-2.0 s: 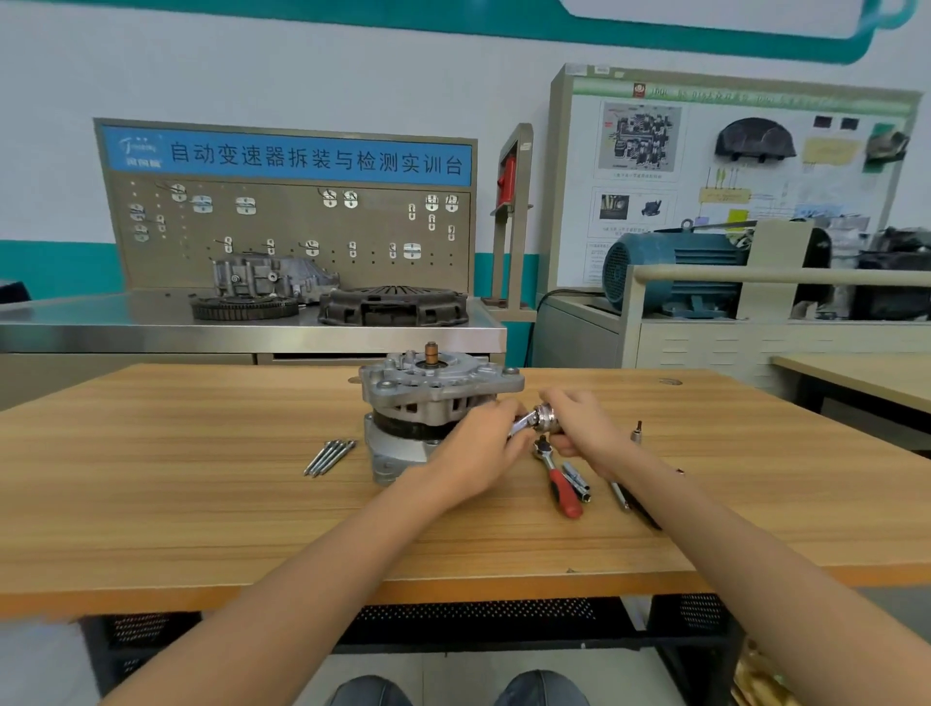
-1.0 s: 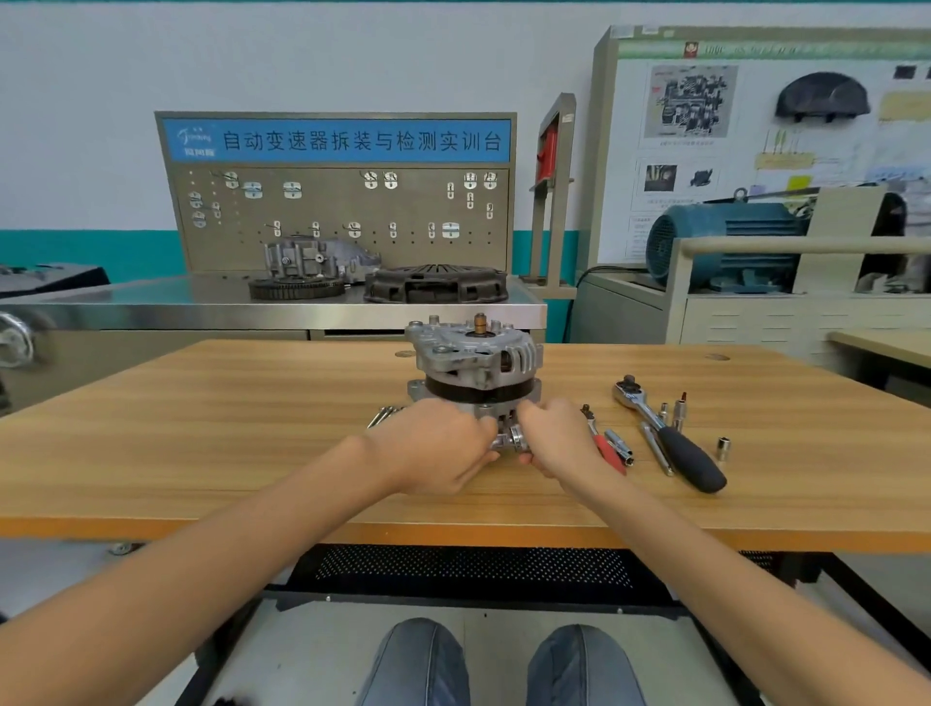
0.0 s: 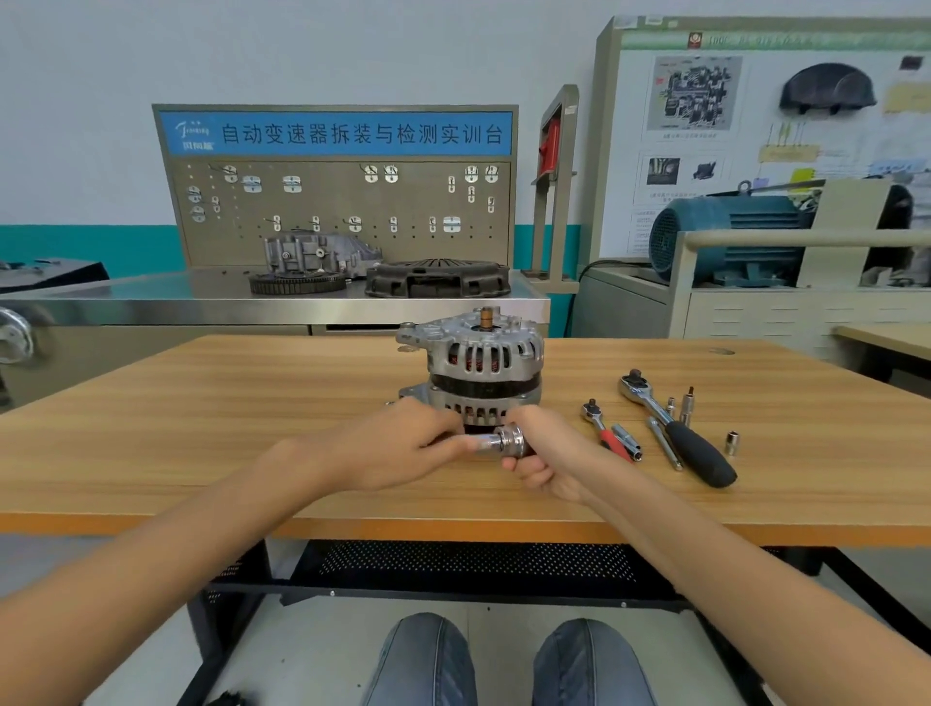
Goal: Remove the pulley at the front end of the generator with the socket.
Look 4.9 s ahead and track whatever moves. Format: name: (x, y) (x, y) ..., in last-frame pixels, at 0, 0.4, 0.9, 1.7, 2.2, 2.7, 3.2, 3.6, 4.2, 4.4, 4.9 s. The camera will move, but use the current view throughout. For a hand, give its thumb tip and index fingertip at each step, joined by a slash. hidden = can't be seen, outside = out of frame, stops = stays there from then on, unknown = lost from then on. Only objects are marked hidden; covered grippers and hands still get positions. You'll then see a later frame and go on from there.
chrome socket with extension bar: (499, 441) (513, 415) (578, 400) (561, 401) (556, 386) (549, 359) (557, 377) (534, 411) (489, 420) (492, 419) (492, 401)
metal pulley nut: hidden hidden hidden hidden hidden (489, 405) (489, 383) (488, 381) (488, 381) hidden hidden
left hand: (483, 438)/(457, 452) (481, 421)/(487, 450) (438, 330)/(413, 324) (443, 310)/(471, 351) (500, 382)/(458, 306) (494, 333)/(462, 293) (463, 316)/(437, 307) (506, 406)/(511, 433) (509, 422)/(514, 436) (510, 416)/(510, 426) (503, 390)/(511, 400)
right hand: (501, 423)/(491, 439) (504, 396)/(500, 416) (554, 361)/(553, 369) (532, 335)/(523, 368) (504, 371)/(535, 313) (489, 315)/(501, 328) (538, 327)/(535, 344) (516, 380)/(512, 379) (502, 364)/(490, 411) (496, 352)/(474, 402) (489, 360)/(473, 396)

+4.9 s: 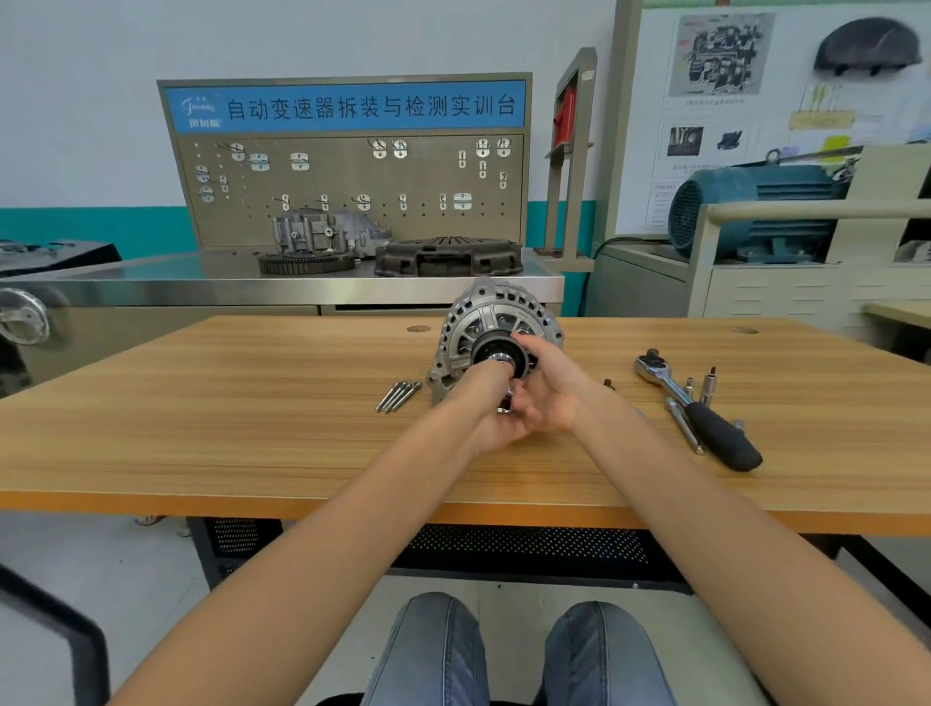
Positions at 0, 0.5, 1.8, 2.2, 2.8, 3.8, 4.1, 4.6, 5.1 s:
right hand: (501, 338)/(483, 376) (506, 342)/(470, 372) (526, 345)/(530, 380) (520, 348)/(507, 380) (519, 350)/(501, 384) (524, 358)/(500, 380) (527, 357)/(509, 377) (529, 375)/(520, 368) (506, 379)/(516, 380)

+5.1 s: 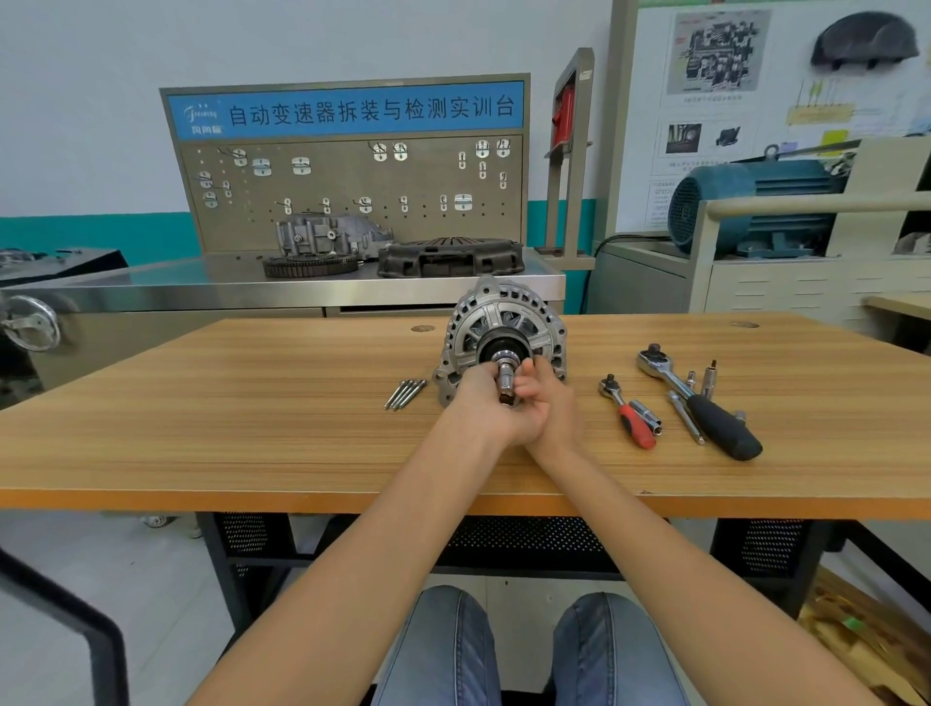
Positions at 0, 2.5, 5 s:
left hand: (513, 361)/(536, 365) (534, 384)/(541, 372) unknown
right hand: (511, 375)/(521, 376) (510, 362)/(500, 361) unknown

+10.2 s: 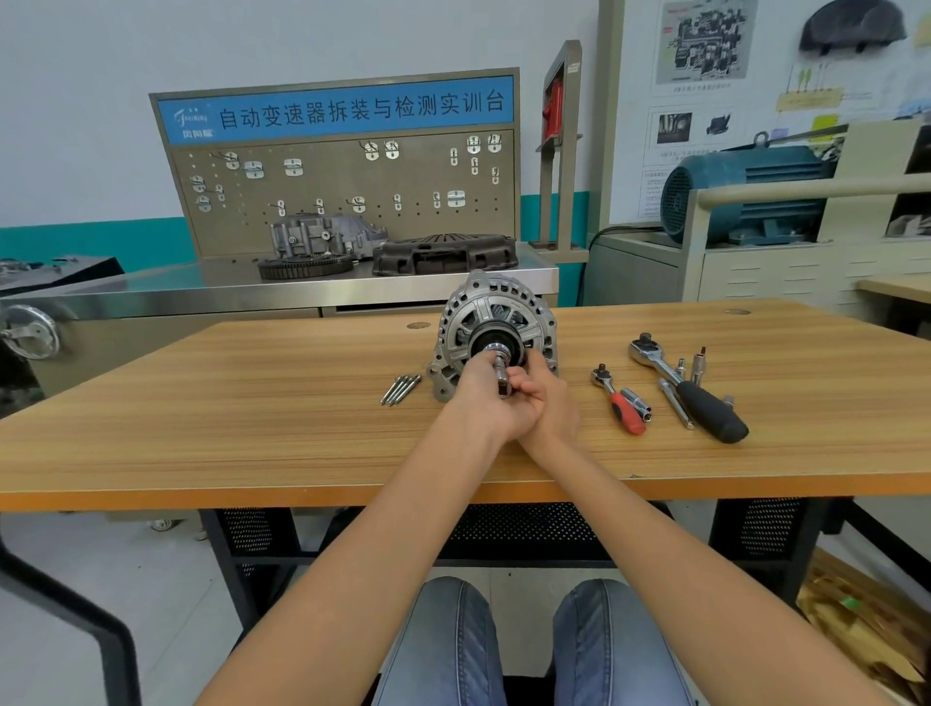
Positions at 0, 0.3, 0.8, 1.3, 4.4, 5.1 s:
left hand: (505, 356)/(521, 363) (529, 393)/(511, 363) (520, 361)/(525, 366) (497, 364)/(530, 373) stops
right hand: (511, 370)/(520, 367) (501, 369)/(506, 353) (513, 374)/(520, 375) (513, 372)/(518, 367) (516, 365)/(509, 370) (515, 368)/(517, 377)

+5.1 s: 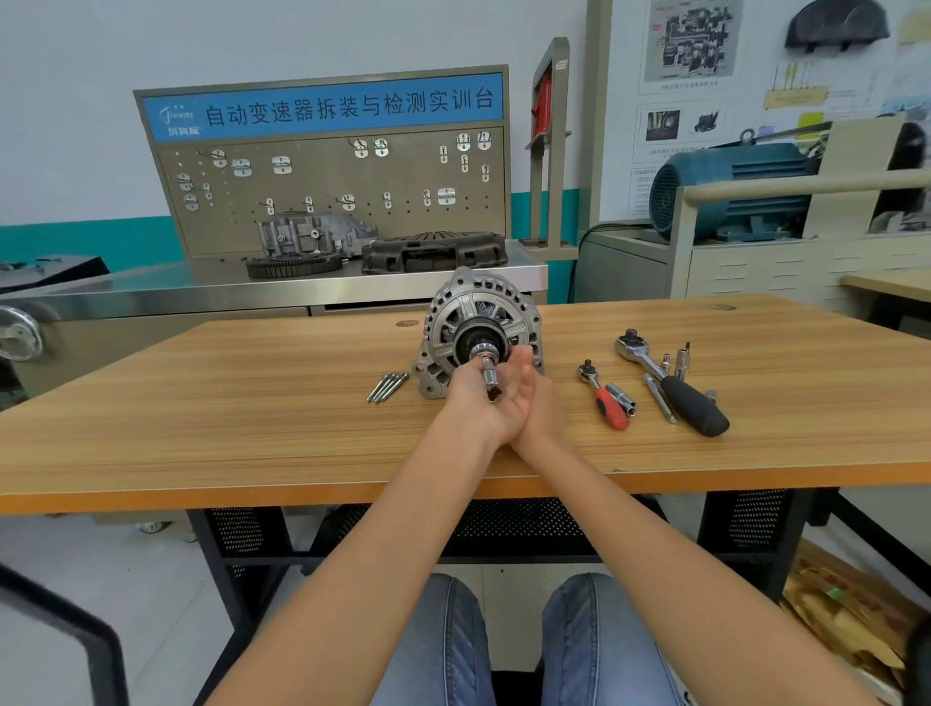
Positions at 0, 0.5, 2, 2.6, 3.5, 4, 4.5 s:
chrome socket with extension bar: (489, 371) (489, 372) (484, 371) (475, 372) (474, 391) (424, 389) (366, 368)
metal pulley nut: hidden hidden hidden hidden (491, 395) (480, 405) (409, 404)
left hand: (486, 360)/(509, 366) (504, 348)/(519, 357) (480, 358)/(513, 354) (471, 392)/(486, 386) (476, 379)/(445, 392) (414, 379)/(402, 410) (347, 357)/(365, 388)
right hand: (499, 365)/(502, 374) (497, 365)/(493, 377) (495, 366)/(501, 373) (509, 365)/(506, 347) (493, 377)/(468, 404) (470, 388)/(460, 414) (388, 413)/(408, 394)

